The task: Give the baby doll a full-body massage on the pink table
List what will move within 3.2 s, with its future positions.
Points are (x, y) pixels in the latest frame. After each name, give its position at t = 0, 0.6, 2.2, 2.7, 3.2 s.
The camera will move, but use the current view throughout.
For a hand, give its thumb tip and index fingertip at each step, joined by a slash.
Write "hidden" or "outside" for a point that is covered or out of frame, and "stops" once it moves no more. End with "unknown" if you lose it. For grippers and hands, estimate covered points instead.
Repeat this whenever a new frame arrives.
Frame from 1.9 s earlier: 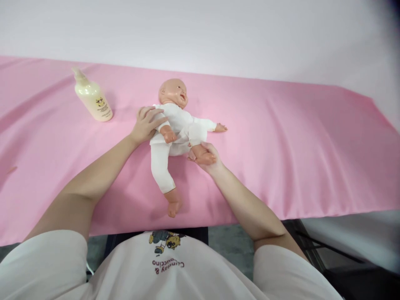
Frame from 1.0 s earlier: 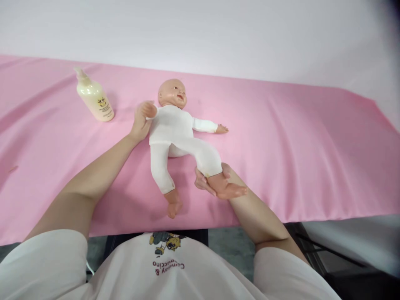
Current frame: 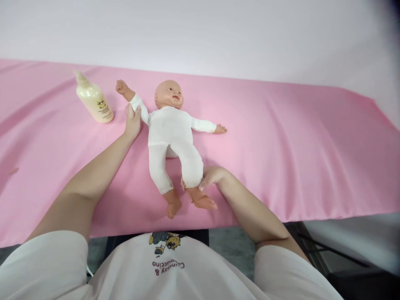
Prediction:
left hand: (138, 108)/(140, 104) (162, 126)/(166, 119) (153, 115)/(149, 114) (134, 108)/(141, 113) (140, 121)/(141, 122)
right hand: (199, 192)/(184, 188) (192, 150)/(181, 158) (206, 181)/(182, 176) (193, 151)/(185, 161) (204, 138)/(199, 136)

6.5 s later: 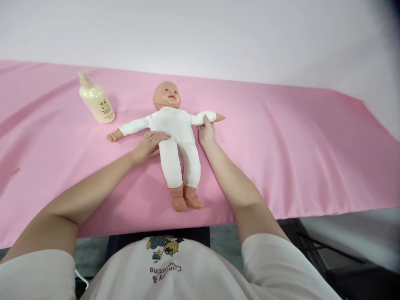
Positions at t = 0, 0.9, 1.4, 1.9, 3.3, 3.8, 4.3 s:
right hand: (205, 114)/(206, 111) (192, 119)/(195, 108) (183, 127)/(180, 121) (193, 117)/(194, 114) (186, 122)/(191, 113) unknown

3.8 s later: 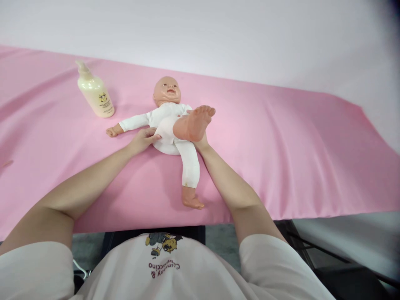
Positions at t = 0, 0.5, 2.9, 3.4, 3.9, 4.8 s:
left hand: (163, 136)/(165, 138) (164, 139)/(165, 137) (163, 140)/(164, 136) (163, 146)/(163, 139) (164, 144)/(164, 139) (164, 138)/(165, 136)

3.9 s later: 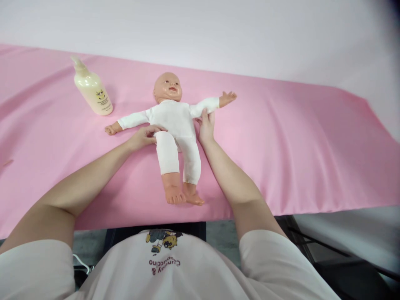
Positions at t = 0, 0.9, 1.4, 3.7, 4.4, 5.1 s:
left hand: (163, 142)/(163, 136) (163, 135)/(164, 133) (164, 140)/(163, 135) (162, 137)/(163, 134) (163, 141)/(162, 136) (161, 134)/(160, 134)
right hand: (205, 109)/(201, 103) (186, 121)/(179, 114) unknown

